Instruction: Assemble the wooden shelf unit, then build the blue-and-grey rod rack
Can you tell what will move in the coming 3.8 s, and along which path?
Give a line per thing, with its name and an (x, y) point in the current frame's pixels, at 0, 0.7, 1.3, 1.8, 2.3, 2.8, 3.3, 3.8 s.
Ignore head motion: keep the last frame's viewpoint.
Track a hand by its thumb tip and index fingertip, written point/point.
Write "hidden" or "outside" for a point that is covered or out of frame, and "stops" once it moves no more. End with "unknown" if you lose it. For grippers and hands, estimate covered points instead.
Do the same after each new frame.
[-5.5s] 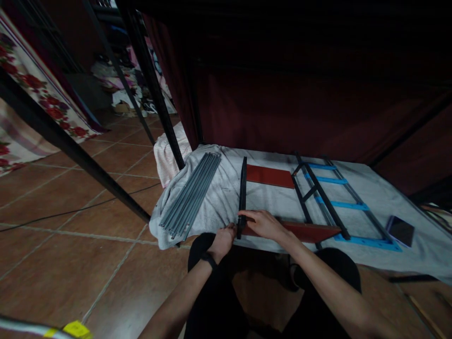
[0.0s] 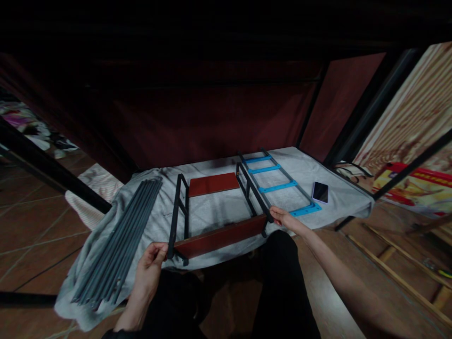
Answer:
left hand: (171, 246)/(167, 249) (170, 246)/(167, 247) (170, 246)/(167, 248) (169, 248)/(168, 251) (164, 253)/(168, 254) (190, 261)/(185, 259) stops
right hand: (268, 212)/(273, 219) (268, 211)/(272, 218) (269, 211)/(273, 218) (270, 213)/(273, 220) (272, 214)/(275, 222) (268, 231)/(263, 231) (269, 231)/(265, 231) (268, 232)/(262, 228)

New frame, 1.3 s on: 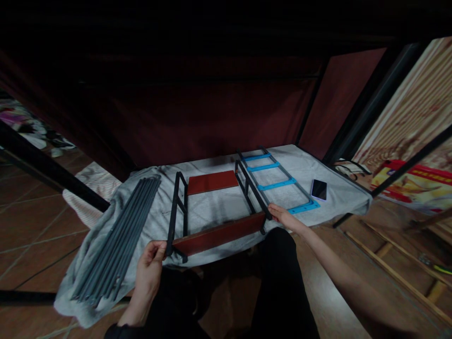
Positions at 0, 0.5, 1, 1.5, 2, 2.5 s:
left hand: (168, 243)/(166, 246) (168, 245)/(167, 249) (163, 250)/(167, 251) (189, 258)/(184, 256) stops
right hand: (267, 208)/(272, 215) (269, 210)/(272, 217) (271, 211)/(274, 219) (267, 228)/(262, 228) (268, 228)/(264, 228) (267, 229)/(261, 225)

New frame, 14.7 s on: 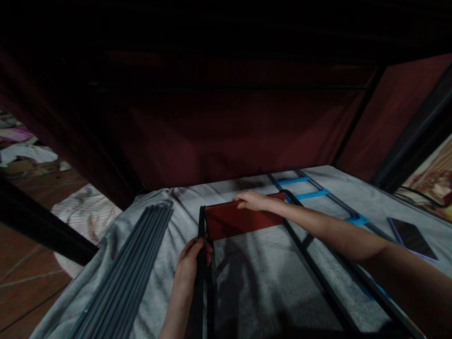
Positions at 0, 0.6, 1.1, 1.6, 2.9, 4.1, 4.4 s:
black metal shelf frame with wooden board: (278, 306) (280, 290) (257, 277) stops
left hand: (206, 238)/(209, 238) (197, 230)/(204, 226) (194, 239)/(198, 231) (171, 271)/(181, 262) (187, 231)/(191, 226) (195, 227)/(202, 222) (194, 225)/(202, 221)
right hand: (239, 207)/(239, 207) (236, 212)/(229, 205) (219, 218)/(205, 207) (216, 217)/(201, 209) (215, 216)/(201, 208) (212, 223)/(208, 221) (212, 222)/(205, 221)

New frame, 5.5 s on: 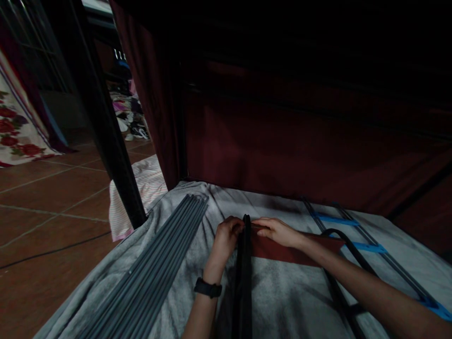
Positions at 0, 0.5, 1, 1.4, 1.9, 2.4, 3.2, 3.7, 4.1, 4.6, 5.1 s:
left hand: (240, 229)/(246, 229) (242, 227)/(245, 228) (244, 228)/(247, 228) (245, 228)/(248, 228) (250, 230)/(257, 220) (233, 227)/(232, 216) (239, 255)/(246, 248) stops

